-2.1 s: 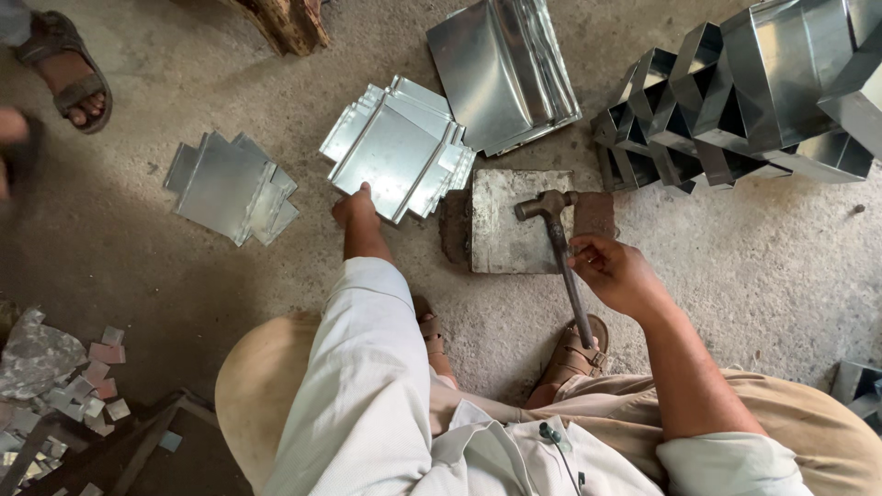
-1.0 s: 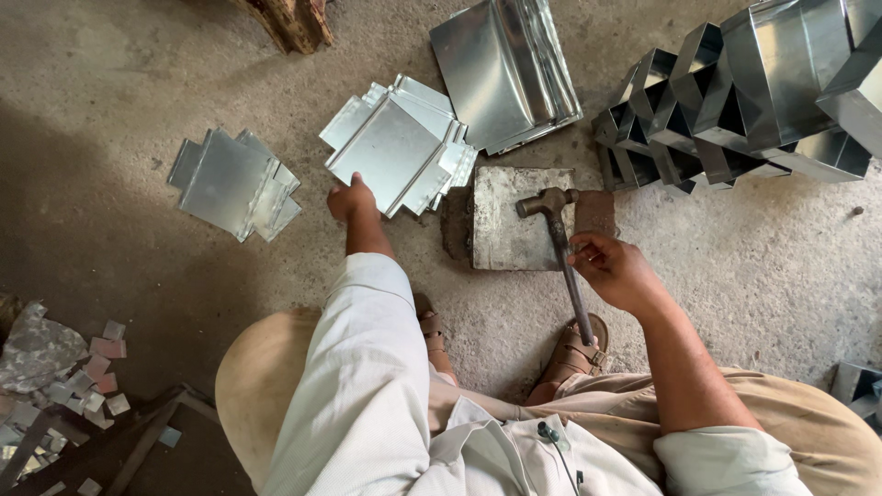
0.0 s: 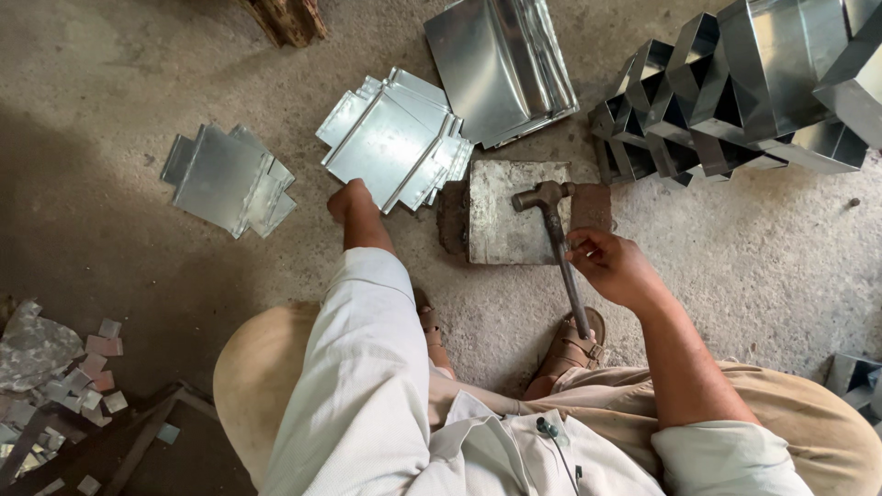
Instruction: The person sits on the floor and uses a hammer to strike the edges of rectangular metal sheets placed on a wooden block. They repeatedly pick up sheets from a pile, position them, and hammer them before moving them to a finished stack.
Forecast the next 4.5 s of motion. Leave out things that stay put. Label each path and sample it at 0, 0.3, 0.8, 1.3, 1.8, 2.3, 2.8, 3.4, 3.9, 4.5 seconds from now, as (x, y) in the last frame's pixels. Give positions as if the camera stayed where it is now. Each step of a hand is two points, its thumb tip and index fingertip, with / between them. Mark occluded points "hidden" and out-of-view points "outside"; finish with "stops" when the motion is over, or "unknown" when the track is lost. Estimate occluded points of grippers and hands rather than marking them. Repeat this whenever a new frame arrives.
hammer: (558, 241) (558, 241) (558, 241) (552, 241) (593, 230) (578, 193) (548, 217) (587, 182) (524, 178) (543, 175)
notched metal sheet with tabs: (383, 147) (384, 149) (386, 148) (364, 105) (445, 188) (472, 176) (474, 196) (468, 203) stops
left hand: (369, 190)/(362, 199) (362, 218)/(362, 212) (370, 189)/(366, 196) (333, 104)/(323, 97) (418, 201)/(414, 196) (463, 237)/(465, 238) (435, 183)/(386, 156) (440, 212)/(411, 168) (447, 223)/(413, 174) (445, 225)/(413, 175)
right hand: (570, 258)/(571, 239) (575, 258)/(572, 237) (575, 260)/(573, 240) (556, 256)/(575, 243) (578, 242)/(577, 248) (574, 234)/(593, 213) (567, 263)/(570, 239) (584, 230)/(595, 216) (538, 223)/(542, 200) (540, 213)/(552, 192)

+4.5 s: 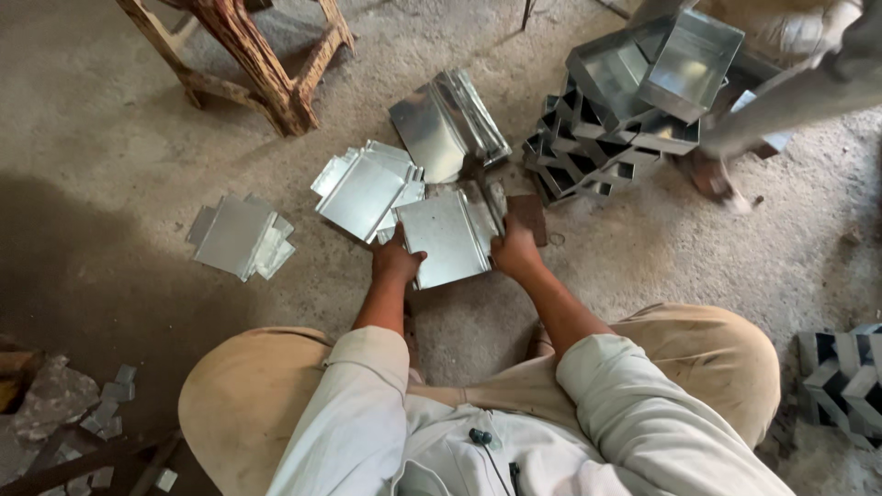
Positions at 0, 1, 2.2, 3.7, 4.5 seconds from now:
hammer: (492, 203) (485, 211) (480, 198) (526, 177) (490, 176)
right hand: (495, 233)/(502, 215) (499, 246)/(504, 225) (498, 233)/(503, 214) (517, 218)/(523, 194) (507, 223)/(512, 205)

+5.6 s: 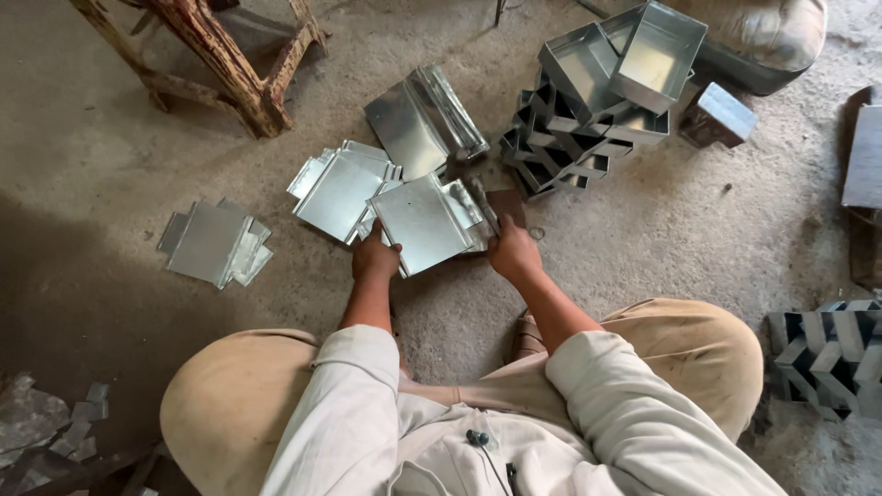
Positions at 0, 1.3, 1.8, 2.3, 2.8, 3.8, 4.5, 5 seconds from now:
hammer: (484, 204) (495, 155) (492, 180) (515, 173) (552, 154) (552, 112) (595, 176) (580, 130)
left hand: (399, 243)/(376, 215) (398, 242)/(377, 214) (395, 238)/(370, 212) (400, 239)/(375, 213) (395, 236)/(374, 212) (398, 232)/(354, 228) stops
right hand: (494, 232)/(502, 216) (503, 207)/(508, 199) (504, 226)/(509, 214) (490, 197)/(497, 195) (520, 186)/(516, 177) (521, 163)/(522, 168) (520, 192)/(523, 192) (537, 181)/(539, 185)

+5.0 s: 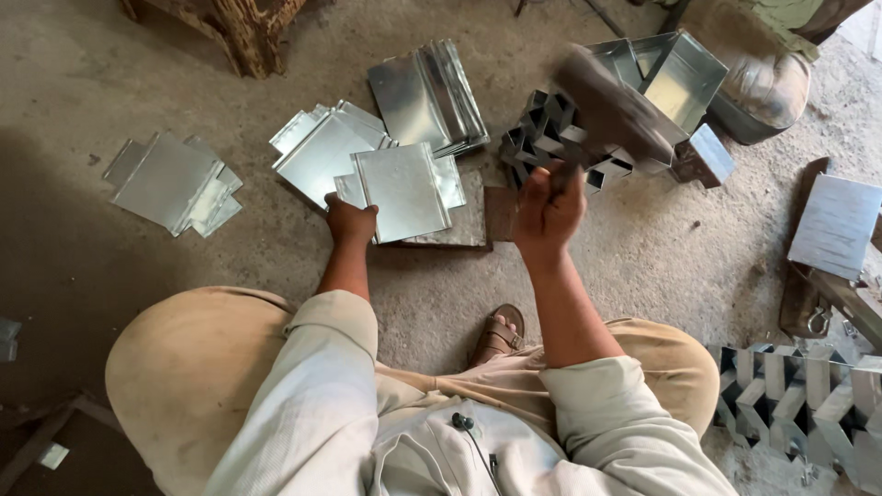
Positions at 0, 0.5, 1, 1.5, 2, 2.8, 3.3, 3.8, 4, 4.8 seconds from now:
hammer: (593, 138) (561, 123) (492, 165) (469, 196) (456, 206) (514, 167) (485, 185) (465, 209) (506, 163) (601, 187)
notched metal sheet with tabs: (401, 193) (403, 194) (403, 190) (394, 189) (390, 185) (395, 185) (394, 182) (388, 177) (391, 179) (394, 181)
left hand: (375, 206)/(335, 195) (375, 209)/(338, 200) (374, 205)/(338, 198) (368, 202)/(330, 191) (362, 203)/(322, 195) (365, 200)/(326, 191) (364, 197)/(327, 189) stops
right hand: (542, 181)/(542, 186) (537, 173)/(536, 182) (490, 200)/(499, 206) (477, 228)/(485, 210) (478, 245)/(484, 227) (510, 212)/(516, 198) (492, 229)/(500, 214) (485, 246)/(493, 227) (513, 206)/(517, 193) (540, 207)/(548, 203)

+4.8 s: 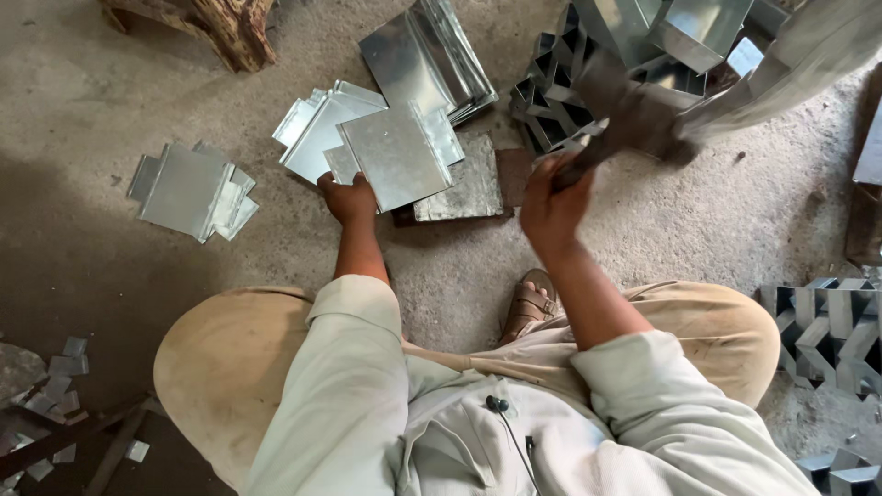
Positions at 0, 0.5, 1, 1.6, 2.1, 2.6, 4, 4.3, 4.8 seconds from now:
hammer: (609, 141) (519, 122) (487, 186) (472, 187) (471, 193) (543, 149) (563, 137) (519, 91) (483, 131)
notched metal sheet with tabs: (394, 156) (395, 156) (391, 154) (389, 154) (373, 138) (415, 143) (422, 180) (424, 193) (426, 187)
left hand: (358, 175)/(330, 174) (358, 175)/(332, 175) (353, 177)/(329, 176) (352, 175)/(330, 173) (346, 177)/(332, 177) (365, 160)/(360, 153) (399, 197)/(381, 168) (398, 207)/(386, 174) (407, 211)/(383, 175)
right hand: (545, 170)/(553, 164) (518, 186)/(526, 169) (510, 228)/(514, 211) (496, 225)/(503, 212) (497, 233)/(500, 219) (525, 170)/(524, 180) (522, 147)/(529, 145) (512, 142)/(520, 134) (492, 166)/(496, 163)

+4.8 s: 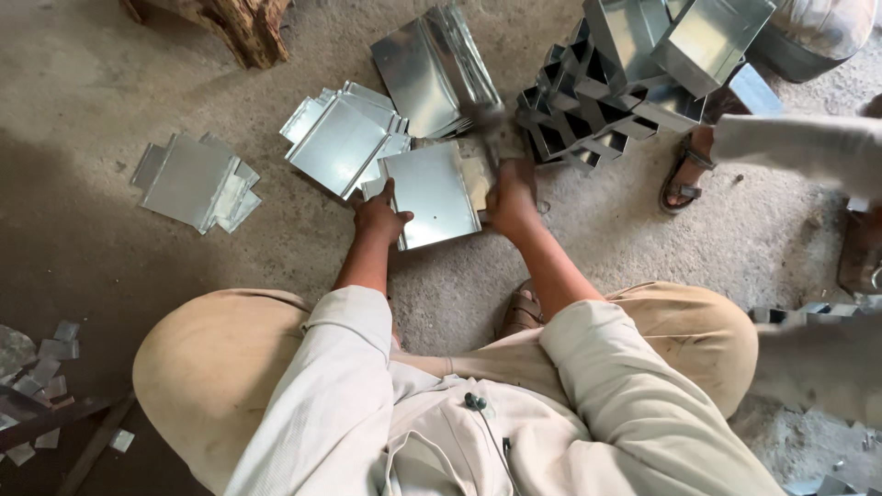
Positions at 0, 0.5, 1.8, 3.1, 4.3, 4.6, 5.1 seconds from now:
hammer: (491, 145) (515, 156) (485, 179) (522, 124) (597, 128) (480, 187) (483, 195)
notched metal sheet with tabs: (431, 196) (430, 201) (423, 195) (418, 181) stops
left hand: (411, 218)/(389, 181) (409, 222)/(386, 184) (403, 213)/(380, 179) (397, 208)/(376, 175) (394, 204)/(364, 169) stops
right hand: (498, 180)/(502, 177) (509, 203)/(519, 179) (488, 187)/(498, 178) (514, 164)/(518, 165) (538, 166)/(542, 163) (500, 223)/(503, 201) (504, 221)/(510, 204)

